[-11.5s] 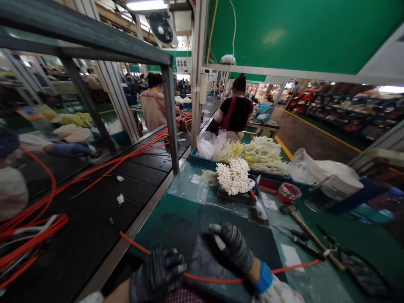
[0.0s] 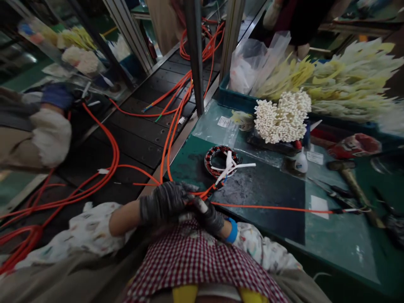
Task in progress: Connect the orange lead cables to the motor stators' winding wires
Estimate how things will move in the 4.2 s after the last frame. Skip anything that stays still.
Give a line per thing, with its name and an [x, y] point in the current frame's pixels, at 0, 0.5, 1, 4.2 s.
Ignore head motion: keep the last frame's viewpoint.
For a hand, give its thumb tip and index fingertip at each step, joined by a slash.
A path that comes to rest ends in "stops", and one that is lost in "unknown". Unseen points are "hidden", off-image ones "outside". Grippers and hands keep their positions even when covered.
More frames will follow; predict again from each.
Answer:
bunch of thick orange lead cables: hidden [187, 224] [214, 231] [239, 216]
thin orange cable with green circuit board: [265, 207] [265, 207] [265, 207] [281, 219]

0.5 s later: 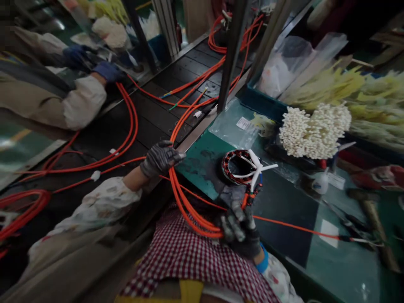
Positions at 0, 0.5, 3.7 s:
bunch of thick orange lead cables: [189, 219] [215, 232] [249, 226]
thin orange cable with green circuit board: [278, 222] [278, 222] [291, 238]
left hand: [179, 158]/[182, 157] [188, 185]/[187, 181] [288, 199]/[287, 202]
right hand: [247, 208]/[237, 221] [271, 209]/[280, 193] [375, 208]/[341, 185]

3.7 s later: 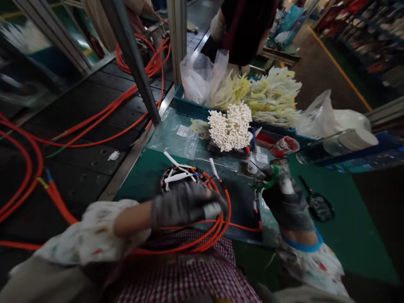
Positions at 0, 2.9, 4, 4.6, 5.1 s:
motor stator with white-sleeved wires: [179, 180] [180, 183] [188, 194] [195, 192] [193, 193]
bunch of thick orange lead cables: [196, 242] [167, 246] stops
thin orange cable with green circuit board: [240, 226] [174, 228] [192, 219] stops
left hand: [221, 198]/[225, 199] [151, 179]/[151, 161] [183, 208]/[188, 176] [192, 214]/[207, 187] [195, 216]/[204, 187]
right hand: [277, 177]/[257, 166] [175, 195]/[175, 190] [194, 236]/[182, 242] [199, 205]/[205, 183] [198, 206]/[205, 181]

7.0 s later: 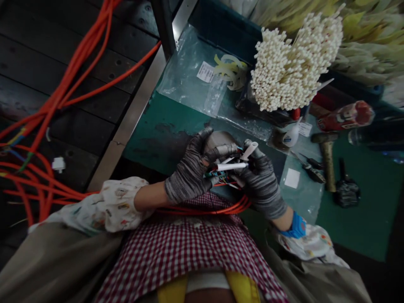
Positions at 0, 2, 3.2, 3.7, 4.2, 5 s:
motor stator with white-sleeved wires: [222, 157] [218, 142] [217, 140] stops
left hand: [217, 171]/[228, 148] [210, 143]/[216, 126] [206, 157]/[221, 161] [214, 158]/[214, 153] [215, 156]/[215, 156] [214, 156]/[216, 157]
right hand: [230, 168]/[238, 145] [220, 144]/[223, 141] [227, 155]/[220, 154] [233, 156]/[236, 150] [281, 124]/[292, 115] [281, 125]/[302, 109]

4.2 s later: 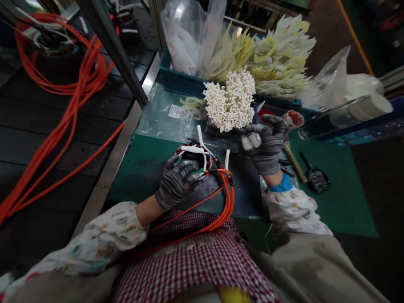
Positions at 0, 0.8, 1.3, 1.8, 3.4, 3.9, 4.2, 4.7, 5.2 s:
thin white cable tie: hidden [238, 131] [246, 166] hidden hidden [218, 172] stops
left hand: [198, 176]/[197, 177] [197, 177]/[199, 177] [195, 178]/[199, 176] [197, 178]/[198, 175] [197, 178]/[199, 176] [184, 175]/[195, 173] [173, 171]/[181, 174] [179, 180]/[183, 174] [187, 179]/[182, 177]
right hand: [241, 139]/[246, 131] [240, 140]/[248, 127] [257, 154]/[267, 156] unknown

